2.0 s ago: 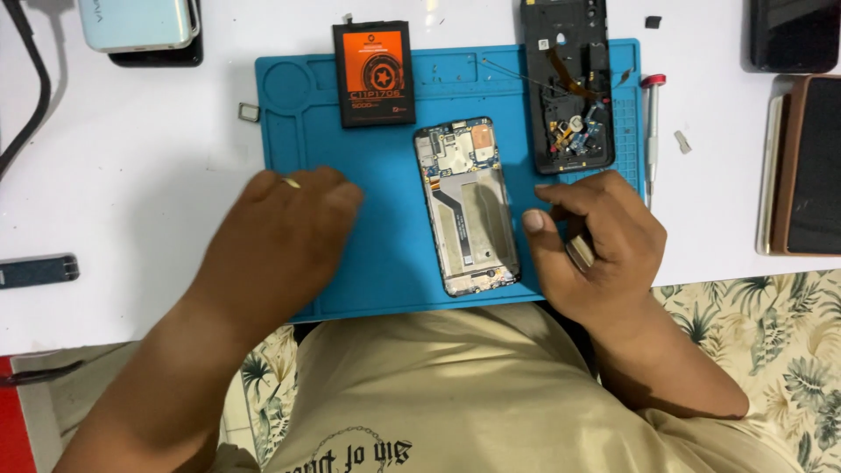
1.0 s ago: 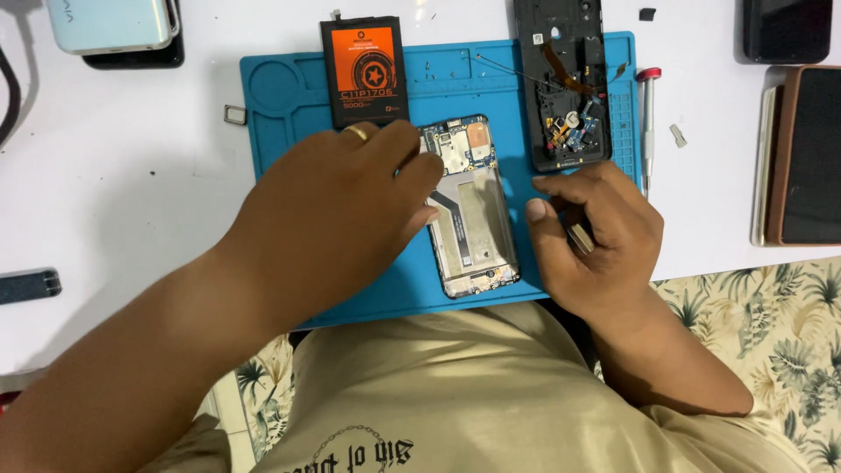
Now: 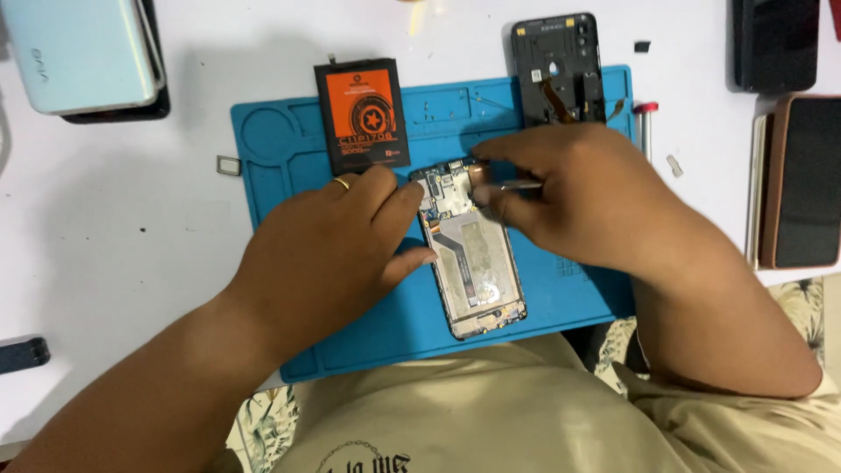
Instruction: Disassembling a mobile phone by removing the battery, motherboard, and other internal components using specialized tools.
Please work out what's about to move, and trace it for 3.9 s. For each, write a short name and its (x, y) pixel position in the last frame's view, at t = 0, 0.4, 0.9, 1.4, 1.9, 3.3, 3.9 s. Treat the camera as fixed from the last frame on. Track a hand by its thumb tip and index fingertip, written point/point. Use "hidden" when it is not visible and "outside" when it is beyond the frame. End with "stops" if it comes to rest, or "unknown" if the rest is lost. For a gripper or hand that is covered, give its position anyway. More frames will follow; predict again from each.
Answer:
flat metal pry tool: (518, 185) (503, 195) (493, 185) (501, 171) (523, 148) (519, 164) (530, 158)
left hand: (425, 259)/(412, 194) (428, 264)/(412, 195) (431, 266)/(416, 194) (430, 264)/(412, 197) (428, 264)/(414, 195) (426, 262)/(425, 233) (425, 255)/(423, 248)
right hand: (482, 191)/(472, 167) (481, 217)/(479, 158) (484, 223)/(496, 168) (483, 212)/(496, 170) (492, 176)/(493, 162) (497, 180)/(485, 169) (511, 167)/(503, 170)

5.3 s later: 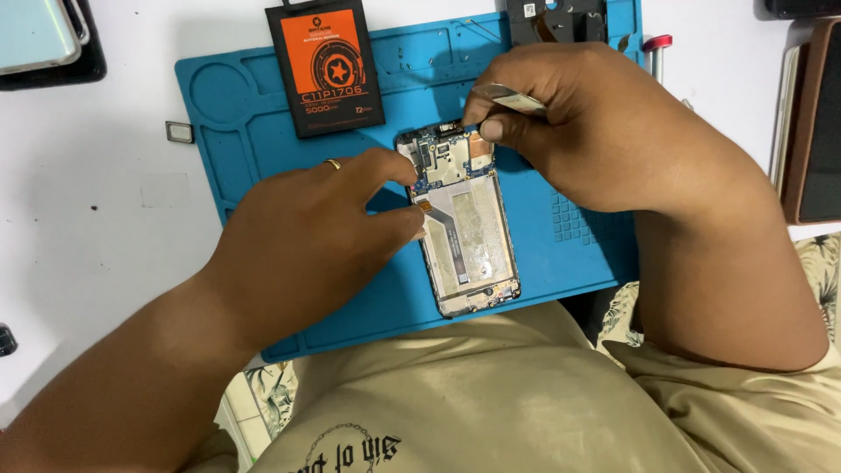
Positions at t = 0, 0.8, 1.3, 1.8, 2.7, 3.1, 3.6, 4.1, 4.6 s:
phone display frame with flex cable: (459, 219) (464, 221) (465, 222) (470, 220) (465, 221) (457, 222) (456, 219) (462, 217) (423, 222)
motherboard with silver shields: (449, 156) (451, 157) (449, 149) (573, 36) (560, 60) stops
flat metal pry tool: (515, 99) (508, 103) (524, 90) outside (544, 198) (487, 277) (523, 272) (557, 233) (561, 235)
left hand: (399, 225)/(411, 214) (406, 190)/(407, 173) (404, 183)/(396, 166) (433, 231)/(430, 182) (396, 205)/(398, 173) (403, 229)/(382, 202) (424, 258)/(387, 203) (421, 255)/(395, 200) (415, 198)/(438, 150)
right hand: (484, 121)/(478, 138) (485, 120)/(475, 131) (487, 109)/(485, 120) outside/(641, 2) (565, 51)/(583, 53) (459, 286)/(508, 223) (488, 264)/(520, 170) (494, 227)/(488, 217) (496, 231)/(492, 204)

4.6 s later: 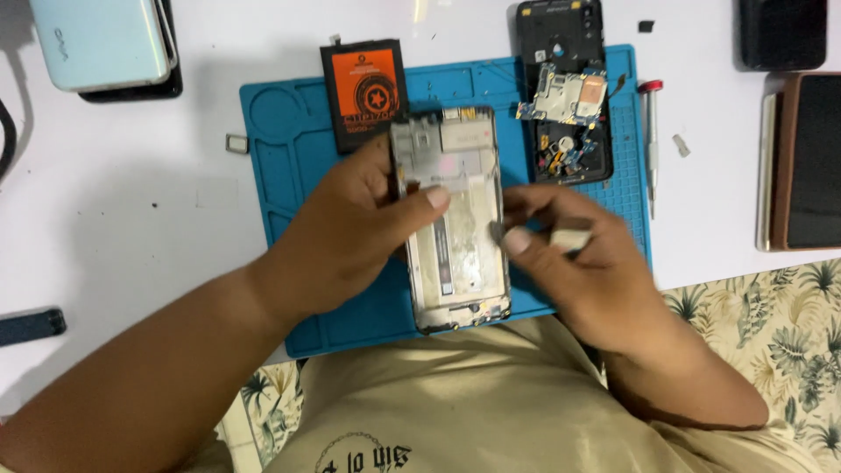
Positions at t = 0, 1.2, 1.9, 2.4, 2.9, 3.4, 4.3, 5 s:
phone display frame with flex cable: (451, 221) (430, 174) (412, 184) (407, 178) (395, 176) (385, 153) (379, 162) (370, 160)
flat metal pry tool: (569, 238) (568, 253) (553, 315) (522, 312) (488, 309) (619, 291) (553, 337) (524, 342)
tiny round vibration motor: hidden (481, 255) (457, 264) (445, 266) (451, 248) (449, 234) (454, 248) (457, 245)
left hand: (446, 197)/(465, 161) (415, 156)/(414, 116) (389, 143)/(413, 113) (408, 177)/(444, 142) (397, 174)/(443, 157) (388, 158)/(412, 115) (433, 227)/(456, 168) (436, 225)/(457, 173)
right hand: (512, 233)/(508, 212) (509, 258)/(489, 192) (523, 318)/(515, 319) (478, 321)/(479, 312) (456, 306)/(469, 274) (581, 256)/(567, 253) (513, 315)/(501, 293) (488, 286)/(486, 265)

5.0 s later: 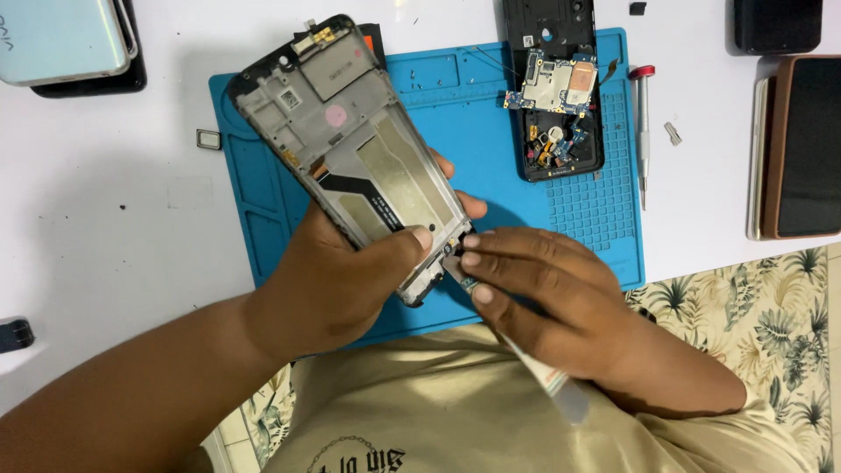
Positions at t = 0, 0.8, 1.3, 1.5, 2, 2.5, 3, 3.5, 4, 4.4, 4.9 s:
phone display frame with flex cable: (352, 162) (355, 170) (359, 170) (353, 167) (359, 168) (328, 146) (355, 150) (420, 193) (443, 193) (447, 171) (445, 204)
flat metal pry tool: (518, 348) (527, 346) (511, 335) (510, 334) (509, 333) (520, 264) (603, 260) (577, 210) stops
tiny round vibration motor: (447, 250) (444, 252) (442, 248) (445, 247) (473, 206) (496, 172) (498, 181) stops
left hand: (423, 229)/(445, 173) (413, 224)/(401, 105) (416, 221)/(412, 104) (418, 224)/(407, 99) (420, 224)/(411, 104) (395, 196)/(404, 132) (400, 209)/(403, 106) (441, 207)/(439, 157) (452, 217)/(443, 130) (429, 201)/(435, 138) (420, 190)/(443, 150)
right hand: (480, 290)/(477, 269) (480, 300)/(487, 297) (472, 286)/(479, 287) (472, 286)/(476, 280) (469, 277)/(478, 282) (506, 213)/(509, 210) (576, 245)/(587, 246) (626, 225)/(601, 193) (526, 279)/(539, 195) (515, 248)/(516, 193) (477, 289)/(479, 216)

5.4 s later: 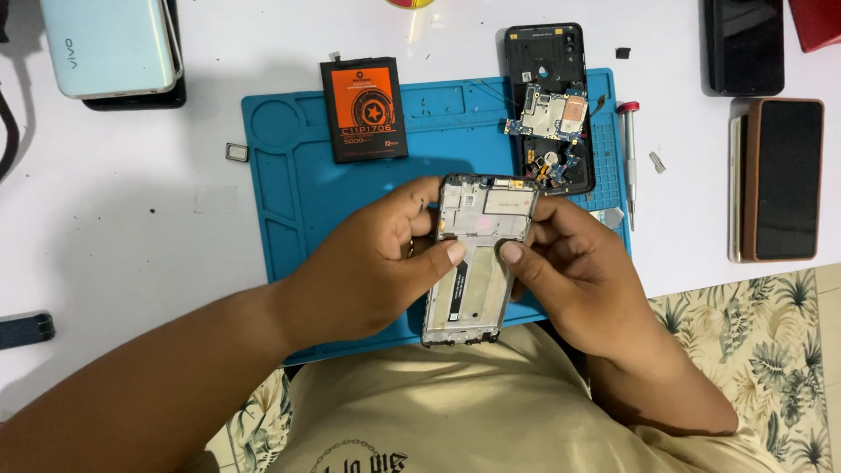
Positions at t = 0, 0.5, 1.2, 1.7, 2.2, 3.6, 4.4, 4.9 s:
phone display frame with flex cable: (477, 260) (450, 222) (427, 228) (431, 238) (433, 238) (435, 250) stops
small blue charging board with antenna wire: (564, 167) (564, 167) (564, 167) (571, 160) (772, 95) (430, 164) (446, 159) (433, 149)
left hand: (464, 247)/(489, 204) (418, 178)/(420, 153) (381, 260)/(390, 229) (412, 263)/(401, 188) (405, 256)/(390, 205) (400, 174)/(406, 172) (426, 166)/(429, 159) (425, 169)/(421, 128)
right hand: (507, 248)/(498, 221) (490, 265)/(489, 189) (595, 163)/(618, 119) (569, 174)/(603, 142) (769, 110)/(804, 85) (543, 178)/(554, 149) (590, 145)/(601, 113) (570, 142)/(597, 101)

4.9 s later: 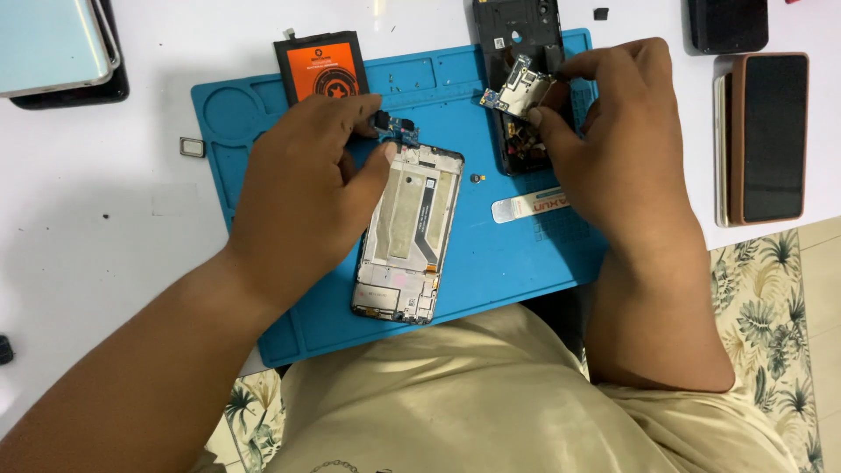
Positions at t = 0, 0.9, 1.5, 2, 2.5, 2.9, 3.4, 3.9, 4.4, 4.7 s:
motherboard with silver shields: (520, 92) (423, 142) (398, 143) (428, 150) (453, 227) (435, 195) (413, 210) (397, 204) (393, 209) (391, 209)
small black camera module: hidden hidden (530, 128) (545, 139) (492, 211) (466, 184) (475, 202) (447, 212) stops
left hand: (389, 152)/(381, 107) (401, 170)/(407, 139) (392, 163)/(380, 169) (411, 184)/(398, 178) (408, 224)/(430, 232) (422, 222)/(430, 145) (408, 201)/(410, 161) (410, 202)/(430, 166) (417, 214)/(428, 171) (417, 216)/(428, 174)
right hand: (542, 113)/(567, 66) (531, 140)/(531, 96) (533, 132)/(544, 127) (543, 147)/(549, 122) (494, 216)/(494, 194) (471, 207)/(481, 183) (476, 217)/(480, 188) (452, 225)/(459, 203) (445, 223)/(452, 204) (443, 225)/(448, 201)

